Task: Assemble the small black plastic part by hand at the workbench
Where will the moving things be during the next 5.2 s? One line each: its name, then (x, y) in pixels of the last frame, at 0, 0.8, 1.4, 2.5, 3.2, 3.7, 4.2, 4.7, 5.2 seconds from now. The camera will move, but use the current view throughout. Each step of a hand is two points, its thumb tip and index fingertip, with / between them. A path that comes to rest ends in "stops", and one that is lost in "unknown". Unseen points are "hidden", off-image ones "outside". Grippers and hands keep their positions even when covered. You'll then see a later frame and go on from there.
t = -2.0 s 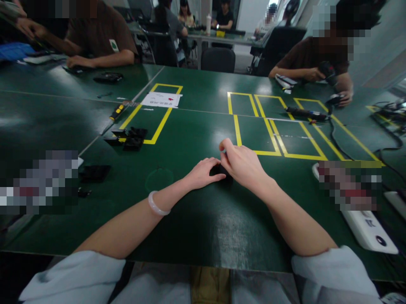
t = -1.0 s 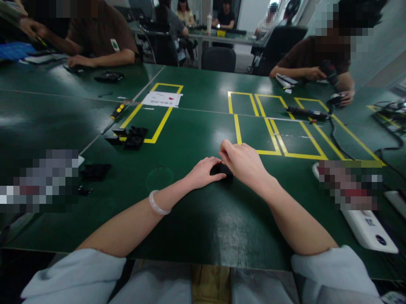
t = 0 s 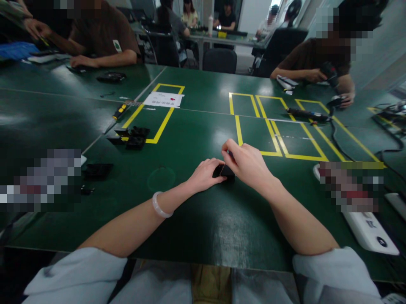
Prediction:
small silver screwdriver: (227, 157) (224, 164) (221, 164) (225, 164) stops
right hand: (224, 152)/(224, 153) (222, 159)/(227, 161) (220, 161)/(218, 163) (223, 162)/(218, 160) (223, 154)/(223, 152) (222, 151)/(233, 156) (225, 149)/(232, 157) (217, 153)/(226, 156) (221, 151)/(224, 150)

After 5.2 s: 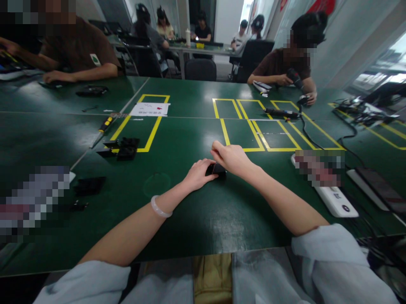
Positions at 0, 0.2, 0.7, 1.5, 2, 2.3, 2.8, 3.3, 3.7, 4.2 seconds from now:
right hand: (211, 151)/(213, 151) (210, 154)/(208, 153) (212, 158)/(210, 158) (214, 156)/(213, 156) (213, 156)/(210, 155) (211, 160)/(207, 159) (211, 155)/(210, 155) stops

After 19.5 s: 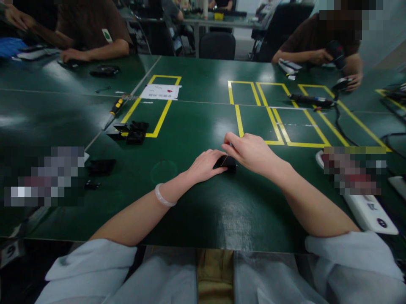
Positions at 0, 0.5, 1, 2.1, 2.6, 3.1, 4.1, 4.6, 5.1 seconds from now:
small silver screwdriver: (229, 150) (229, 152) (229, 150) (221, 152) (224, 145) (223, 142) (222, 146) (226, 147) (226, 148)
right hand: (223, 146)/(227, 145) (227, 147)/(224, 145) (227, 150)/(225, 147) (219, 154)/(215, 154) (223, 145)/(217, 145) (222, 142)/(214, 139) (217, 146)/(214, 146) (223, 142)/(222, 141) (221, 146)/(221, 144)

